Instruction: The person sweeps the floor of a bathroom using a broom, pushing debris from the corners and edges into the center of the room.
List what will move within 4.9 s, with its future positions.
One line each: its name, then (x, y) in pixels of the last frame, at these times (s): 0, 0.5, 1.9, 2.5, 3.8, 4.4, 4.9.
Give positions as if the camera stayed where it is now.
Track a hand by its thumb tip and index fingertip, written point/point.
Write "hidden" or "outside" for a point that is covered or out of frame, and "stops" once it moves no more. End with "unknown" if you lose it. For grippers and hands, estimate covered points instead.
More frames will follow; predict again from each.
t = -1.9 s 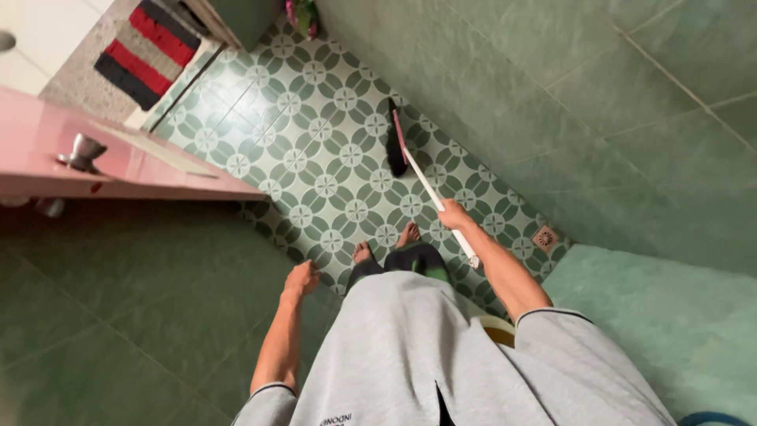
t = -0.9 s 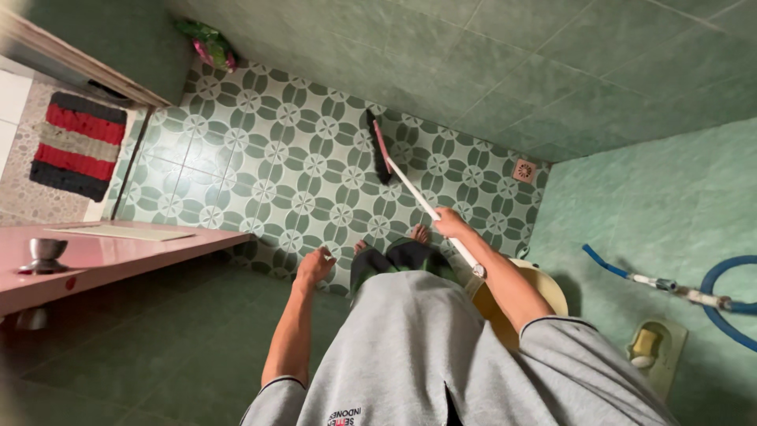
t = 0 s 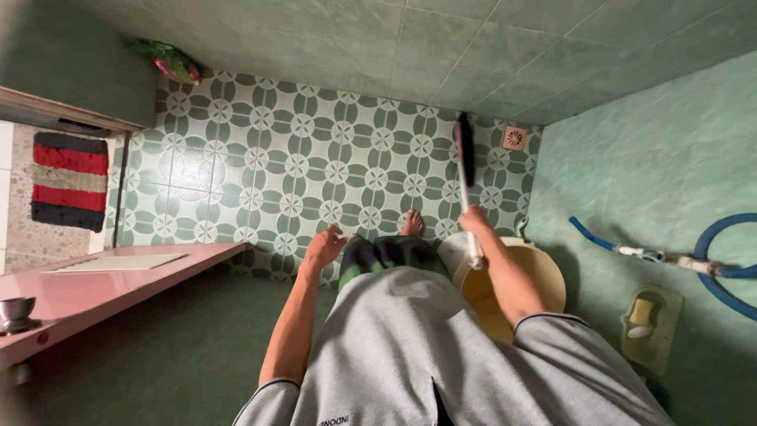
broom with white handle and black bristles: (464, 183) (404, 165) (368, 172) (437, 201) (379, 184) (410, 202) (311, 169)
left hand: (348, 237)/(341, 230) (336, 251)/(328, 245) (282, 236)/(278, 228) (298, 226)/(294, 218) (271, 230)/(268, 222) (273, 232)/(270, 223) (262, 244)/(258, 235)
right hand: (462, 213)/(462, 211) (423, 202)/(420, 194) (372, 206)/(375, 199) (430, 236)/(437, 230) (384, 228)/(383, 211) (404, 229)/(405, 231) (326, 204)/(326, 196)

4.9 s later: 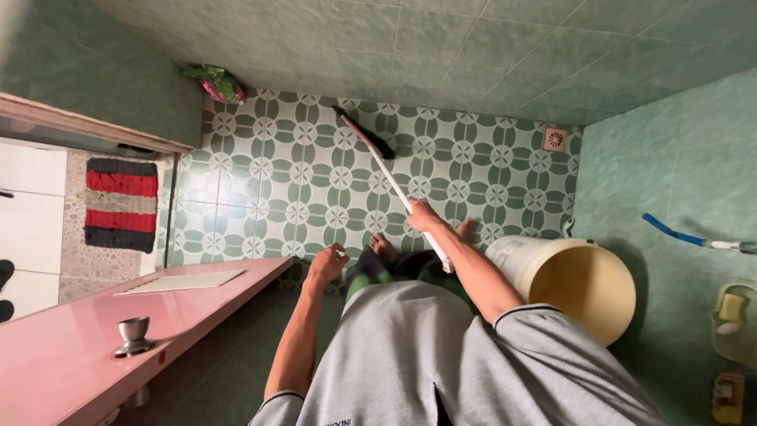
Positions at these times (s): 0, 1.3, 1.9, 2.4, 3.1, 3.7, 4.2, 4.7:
broom with white handle and black bristles: (392, 180) (441, 181) (492, 177) (603, 200) (474, 166) (539, 196) (499, 185) (409, 165)
left hand: (350, 256)/(344, 248) (354, 267)/(347, 260) (399, 236)/(391, 229) (439, 214)/(432, 206) (390, 239)/(380, 233) (384, 207)/(379, 200) (351, 222)/(344, 215) (342, 227)/(334, 221)
right hand: (409, 213)/(406, 206) (447, 219)/(446, 210) (514, 221)/(506, 205) (597, 222)/(595, 228) (483, 200)/(478, 196) (539, 229)/(538, 226) (501, 213)/(502, 214) (430, 198)/(425, 194)

